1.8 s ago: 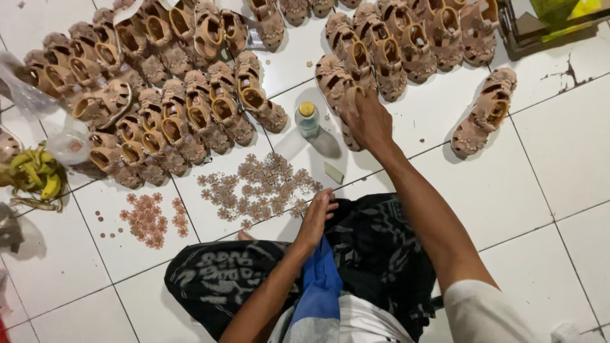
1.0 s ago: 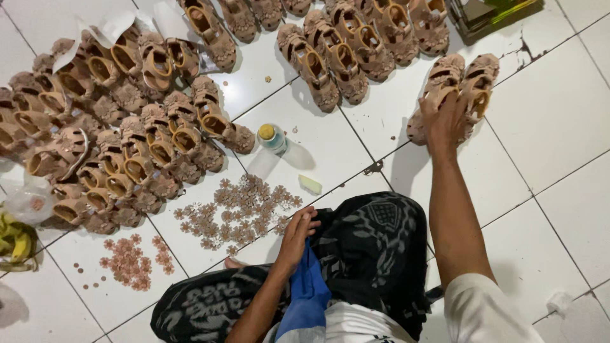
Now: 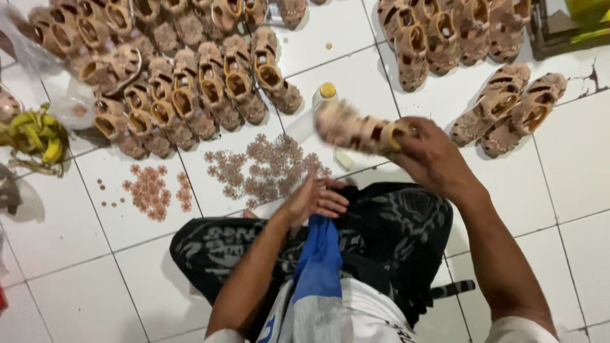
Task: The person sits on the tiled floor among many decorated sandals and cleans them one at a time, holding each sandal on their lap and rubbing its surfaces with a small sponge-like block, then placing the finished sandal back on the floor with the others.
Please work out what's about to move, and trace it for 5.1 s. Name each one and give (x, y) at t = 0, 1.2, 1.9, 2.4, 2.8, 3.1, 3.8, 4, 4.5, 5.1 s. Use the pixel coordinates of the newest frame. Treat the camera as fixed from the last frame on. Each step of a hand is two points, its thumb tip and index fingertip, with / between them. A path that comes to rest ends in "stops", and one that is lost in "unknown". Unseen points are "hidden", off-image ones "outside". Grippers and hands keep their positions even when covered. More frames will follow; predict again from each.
pink flower sandal: (347, 128) (286, 221) (318, 285) (346, 277) (318, 242) (309, 238) (297, 241) (301, 238) stops
pink flower sandal: (405, 141) (312, 196) stops
small pale yellow sponge block: (344, 159) (344, 161) (347, 224) (336, 221) (361, 221) (338, 239) (310, 243) (309, 259) (315, 249) (323, 252)
left hand: (313, 171)/(343, 186) (269, 198)/(302, 193) (335, 287)/(335, 258) (369, 290)/(342, 274) (324, 232)/(316, 212) (314, 227)/(308, 202) (308, 226)/(298, 191) (307, 226)/(296, 192) (304, 231)/(299, 209) (304, 232)/(298, 211)
right hand: (392, 158)/(393, 139) (346, 169)/(353, 154) (351, 221)/(352, 208) (351, 219)/(347, 207) (362, 218)/(363, 204) (341, 234)/(343, 219) (323, 239)/(316, 225) (329, 256)/(319, 242) (328, 245)/(322, 232) (337, 249)/(332, 236)

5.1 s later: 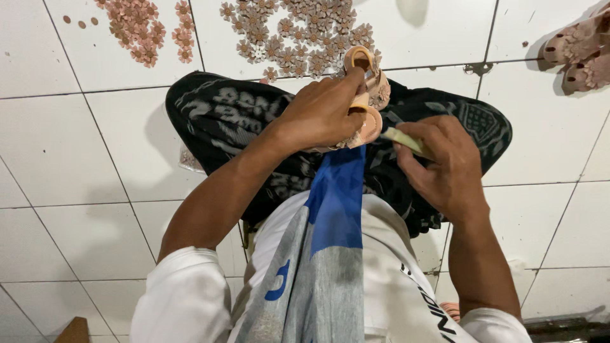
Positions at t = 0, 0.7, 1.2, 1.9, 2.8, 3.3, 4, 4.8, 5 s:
pink flower sandal: (358, 127) (355, 125) (433, 123) (464, 128) (438, 54) (435, 48) stops
pink flower sandal: (368, 74) (368, 74) (368, 74) (368, 74) (368, 74) (383, 87) (485, 138) (449, 147) (468, 127)
small pale yellow sponge block: (404, 140) (424, 137) (488, 134) hidden (475, 179) (468, 156) (506, 171) (484, 170) (500, 158)
left hand: (356, 118)/(353, 90) (354, 114)/(355, 82) (426, 116)/(428, 96) (455, 130)/(460, 106) (459, 84)/(461, 55) (384, 75)/(364, 43) (482, 141)/(460, 119) (431, 141)/(418, 126) (449, 112)/(437, 101)
right hand: (398, 145)/(402, 127) (416, 138)/(441, 111) (489, 135)/(511, 127) (464, 148)/(469, 138) (469, 175)/(480, 161) (466, 162)/(481, 141) (507, 174)/(518, 166) (482, 171)/(495, 162) (497, 161)/(514, 149)

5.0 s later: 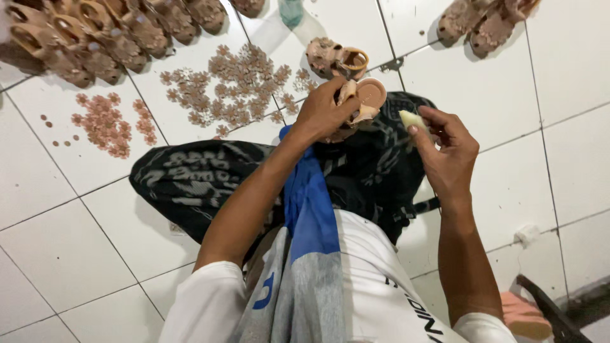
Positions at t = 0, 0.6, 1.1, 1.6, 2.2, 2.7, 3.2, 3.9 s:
pink flower sandal: (356, 105) (321, 108) (304, 115) (288, 126) (289, 125) (293, 125) (297, 117) (299, 117)
small pale yellow sponge block: (414, 123) (349, 80) (351, 102) (361, 140) (325, 105) (337, 125) (347, 144) (375, 107)
left hand: (358, 101)/(350, 97) (345, 102)/(328, 87) (324, 104)/(314, 98) (313, 111)/(308, 118) (318, 117)/(306, 113) (322, 120)/(311, 114) (314, 112)/(306, 109) (305, 93)/(312, 101)
right hand: (412, 126)/(420, 111) (351, 98)/(352, 83) (362, 109)/(361, 96) (371, 145)/(372, 132) (335, 114)/(337, 102) (335, 127)/(332, 119) (356, 146)/(356, 138) (378, 105)/(381, 94)

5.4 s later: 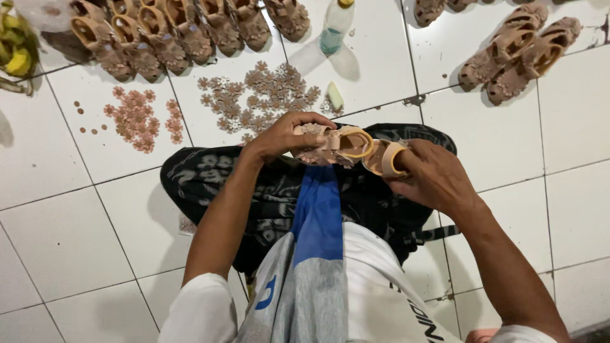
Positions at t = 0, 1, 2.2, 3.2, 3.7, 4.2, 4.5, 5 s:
pink flower sandal: (388, 159) (379, 157) (485, 130) (519, 112) stops
pink flower sandal: (331, 145) (346, 146) (503, 76) (560, 71) stops
pink flower sandal: hidden hidden outside outside (315, 159) (280, 144) (277, 146) (311, 179)
pink flower sandal: (429, 11) (429, 11) (429, 11) (426, 8) (357, 126) (383, 91) stops
small pale yellow sponge block: (335, 95) (335, 95) (335, 95) (335, 95) (335, 95) (334, 93) (337, 90) (339, 142)
left hand: (320, 139)/(331, 128) (358, 117)/(353, 129) (354, 102)/(362, 107) (310, 117)/(317, 119) (321, 136)/(340, 144) (263, 126)/(287, 120) (265, 128)/(291, 125) (313, 156)/(324, 150)
right hand: (394, 183)/(402, 159) (378, 182)/(381, 147) (486, 116)/(514, 108) outside (369, 136)/(374, 117) (333, 101)/(344, 99) (342, 96)/(348, 90) (345, 147)/(346, 131)

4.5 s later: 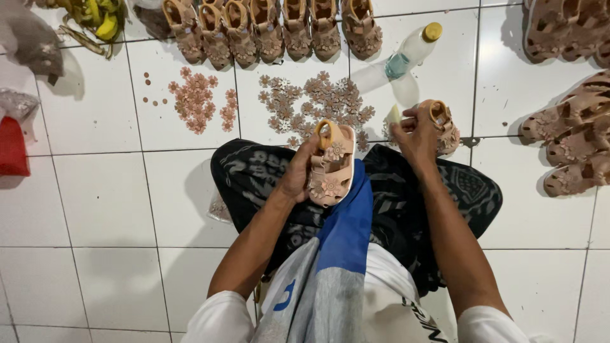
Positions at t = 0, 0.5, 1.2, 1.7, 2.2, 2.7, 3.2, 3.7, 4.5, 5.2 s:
pink flower sandal: (331, 164) (356, 201) (351, 197) (351, 193) (348, 195) (347, 196) (363, 122) (361, 132) stops
pink flower sandal: (439, 127) (439, 127) (439, 127) (439, 127) (439, 127) (439, 127) (439, 127) (436, 136) (464, 202) (448, 208)
small pale yellow sponge block: (393, 117) (391, 173) (398, 178) (391, 178) (384, 178) (377, 178) (480, 214) (497, 215) (507, 226) (481, 205)
left hand: (320, 141)/(343, 142) (360, 179)/(368, 174) (359, 188)/(358, 163) (366, 185)/(359, 156) (365, 189)/(360, 159) (363, 186)/(355, 165) (385, 131)/(366, 101) (433, 121)/(431, 113) (489, 218)/(454, 190) (462, 208)/(443, 198)
right hand: (395, 123)/(402, 119) (394, 178)/(398, 163) (400, 187)/(406, 173) (385, 206)/(382, 191) (379, 203)/(375, 188) (384, 201)/(380, 184) (480, 222)/(496, 205) (497, 223)/(512, 208) (508, 231)/(517, 220) (477, 216)/(483, 208)

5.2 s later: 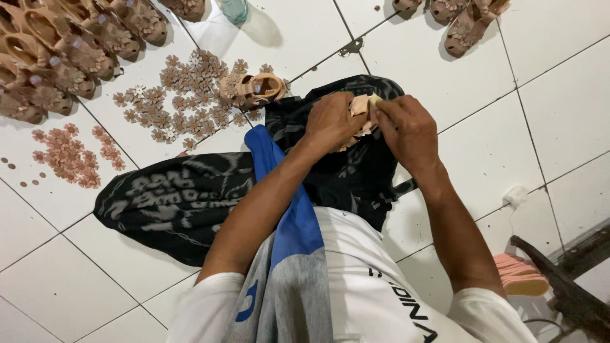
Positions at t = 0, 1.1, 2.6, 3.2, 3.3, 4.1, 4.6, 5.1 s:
pink flower sandal: (253, 90) (253, 90) (254, 86) (246, 85) (248, 92) (229, 87) (287, 39) outside
pink flower sandal: (358, 119) (349, 122) (296, 77) (303, 97) (300, 100) (280, 111) (309, 95) outside
small pale yellow sponge block: (375, 101) (372, 101) (316, 95) (329, 107) (327, 110) (304, 125) (322, 93) outside
left hand: (369, 113)/(351, 113) (356, 114)/(350, 110) (287, 86)/(282, 73) (224, 115)/(213, 70) (222, 118)/(211, 68) (200, 104)/(217, 59) (258, 20)/(300, 26) (243, 84)/(256, 82)
right hand: (379, 114)/(380, 103) (380, 112)/(380, 104) (305, 100)/(305, 79) (320, 119)/(318, 96) (321, 124)/(317, 101) (294, 134)/(294, 116) (306, 96)/(315, 73) outside

